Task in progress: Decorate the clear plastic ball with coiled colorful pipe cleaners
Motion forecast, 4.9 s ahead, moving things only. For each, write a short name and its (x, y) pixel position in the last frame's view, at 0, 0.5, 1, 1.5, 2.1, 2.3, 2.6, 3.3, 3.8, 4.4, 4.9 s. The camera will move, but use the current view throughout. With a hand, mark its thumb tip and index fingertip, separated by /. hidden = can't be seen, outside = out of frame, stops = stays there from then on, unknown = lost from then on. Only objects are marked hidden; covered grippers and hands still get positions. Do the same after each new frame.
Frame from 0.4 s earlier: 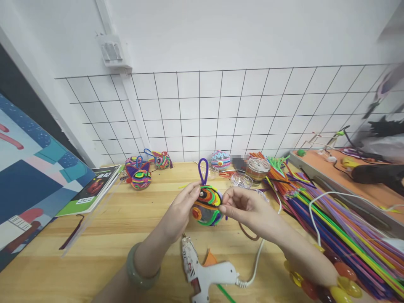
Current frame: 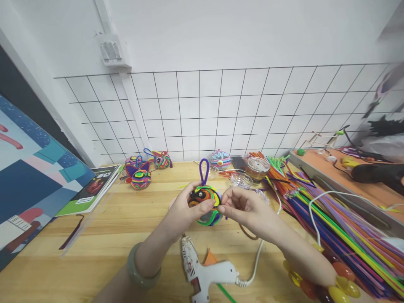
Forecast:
left hand: (211, 201)/(205, 184) (210, 200)/(208, 186) (210, 204)/(210, 187) (207, 204)/(208, 184) (213, 206)/(206, 181) (213, 206)/(196, 175) (212, 205)/(197, 174) (212, 205)/(198, 175) (211, 201)/(198, 176) (214, 209)/(202, 176) (211, 207)/(201, 177)
right hand: (215, 211)/(224, 208) (215, 210)/(223, 208) (215, 209)/(224, 208) (216, 208)/(224, 206) (216, 209)/(223, 206) (216, 209)/(222, 207) (216, 207)/(223, 207) (217, 205)/(222, 207) (219, 209)/(223, 207) (218, 209)/(224, 210) (227, 213)/(232, 224)

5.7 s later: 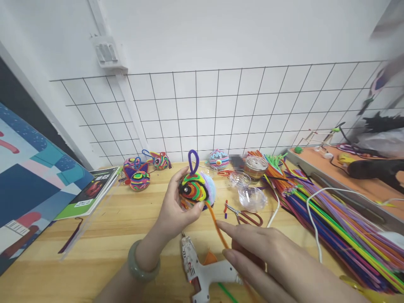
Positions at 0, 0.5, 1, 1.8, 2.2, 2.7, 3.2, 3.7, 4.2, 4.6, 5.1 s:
clear ball decorated with colorful pipe cleaners: (198, 192) (174, 178) (171, 177) (185, 182) (178, 180) stops
long orange pipe cleaner: (225, 242) (196, 183) (160, 159) (229, 193) (245, 221) (245, 227) (246, 226) (247, 227) (247, 229) (248, 227) (246, 230)
white hot glue gun: (203, 272) (203, 272) (191, 266) (229, 202) (231, 209) (229, 212) (232, 213) stops
left hand: (204, 199)/(188, 168) (168, 177)/(162, 158) (158, 172)/(159, 163) (180, 182)/(173, 163) (177, 184)/(164, 159) (179, 186)/(163, 159) (178, 185)/(160, 159) stops
right hand: (231, 258)/(214, 244) (220, 264)/(210, 253) (209, 277)/(199, 254) (226, 213)/(227, 234) (231, 223)/(240, 245) (227, 224)/(227, 234) (233, 219)/(236, 239) (232, 221)/(230, 235) (232, 223)/(232, 236) (232, 221)/(238, 243) (232, 223)/(235, 241)

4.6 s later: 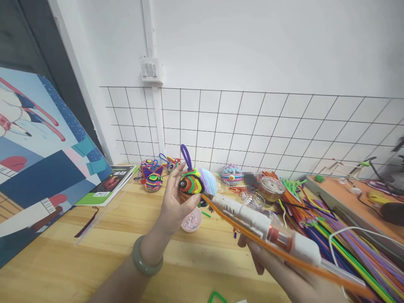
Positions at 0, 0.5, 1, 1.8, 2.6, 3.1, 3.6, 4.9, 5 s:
clear ball decorated with colorful pipe cleaners: (199, 186) (199, 186) (194, 184) (192, 182) (221, 207) (224, 209) (224, 211) (221, 213) (220, 212)
long orange pipe cleaner: (268, 247) (265, 250) (257, 230) (249, 195) (298, 231) (294, 217) (283, 203) (259, 197) (259, 197)
white hot glue gun: (261, 228) (260, 228) (276, 219) hidden (223, 252) stops
left hand: (200, 193)/(184, 164) (199, 192)/(184, 165) (195, 188)/(180, 163) (192, 182)/(179, 164) (223, 216)/(208, 183) (228, 221)/(213, 184) (231, 220)/(215, 183) (223, 211)/(214, 188) (222, 211)/(214, 189)
right hand: (253, 237)/(257, 262) (253, 239)/(255, 258) (265, 236)/(265, 268) unknown

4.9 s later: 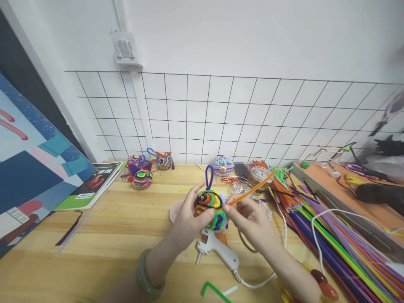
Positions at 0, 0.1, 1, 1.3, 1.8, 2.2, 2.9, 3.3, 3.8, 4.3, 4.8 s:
clear ball decorated with colorful pipe cleaners: (211, 210) (211, 209) (216, 207) (221, 211) (247, 253) (266, 255) (266, 237) (261, 235) (264, 242) (281, 243) (271, 253)
long orange pipe cleaner: (250, 192) (249, 191) (256, 188) (257, 191) (301, 250) (325, 261) (337, 265) (329, 258) (303, 237) (285, 226) (283, 242)
left hand: (213, 208)/(204, 184) (213, 208)/(205, 185) (202, 197)/(202, 179) (210, 205)/(204, 183) (243, 246)/(237, 204) (256, 251)/(240, 206) (249, 249)/(265, 247) (250, 245)/(261, 244) (241, 209)/(234, 200) (244, 210)/(236, 202) (257, 237)/(269, 232)
right hand: (223, 204)/(226, 207) (223, 204)/(226, 208) (231, 201)/(234, 205) (238, 200)/(240, 206) (269, 249)/(247, 216) (281, 256)/(266, 222) (269, 248)/(275, 218) (263, 243)/(267, 215) (283, 231)/(263, 215) (299, 227)/(279, 227) (284, 232)/(262, 227)

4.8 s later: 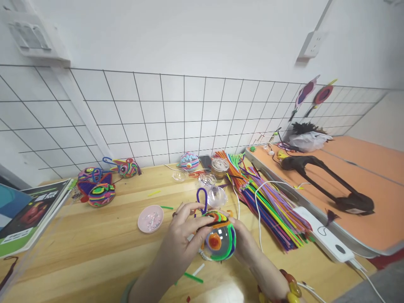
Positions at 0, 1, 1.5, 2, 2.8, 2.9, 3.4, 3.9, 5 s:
clear ball decorated with colorful pipe cleaners: (218, 236) (242, 226) (230, 234) (217, 228) (212, 224) (211, 224) (212, 228) (214, 234) (212, 234)
long orange pipe cleaner: (225, 224) (244, 213) (239, 223) (245, 215) (245, 219) (244, 218) (248, 225) (255, 235) (254, 234)
left hand: (206, 227)/(215, 220) (152, 195)/(160, 210) (185, 206)/(184, 207) (188, 208)/(181, 199) (208, 226)/(197, 203) (209, 227)/(197, 202) (213, 234)/(197, 201) (211, 232)/(199, 201) (170, 200)/(176, 208)
right hand: (227, 216)/(214, 215) (246, 209)/(231, 220) (239, 215)/(225, 215) (229, 222)/(221, 206) (217, 226)/(216, 206) (218, 226)/(217, 206) (220, 235)/(218, 209) (221, 248)/(218, 216) (218, 247)/(214, 217)

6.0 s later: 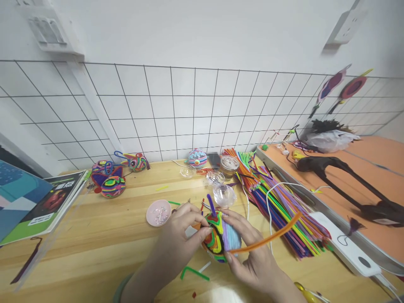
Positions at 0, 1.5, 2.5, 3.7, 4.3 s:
clear ball decorated with colorful pipe cleaners: (222, 237) (258, 220) (243, 220) (229, 211) (246, 200)
long orange pipe cleaner: (268, 240) (254, 205) (241, 207) (228, 190) (242, 182)
left hand: (207, 227)/(208, 231) (164, 190)/(164, 200) (205, 216)/(209, 214) (224, 234)/(220, 260) (147, 188)/(153, 199)
right hand: (224, 249)/(223, 217) (264, 208)/(247, 205) (249, 206)/(232, 208) (246, 203)/(234, 201) (258, 197)/(247, 186)

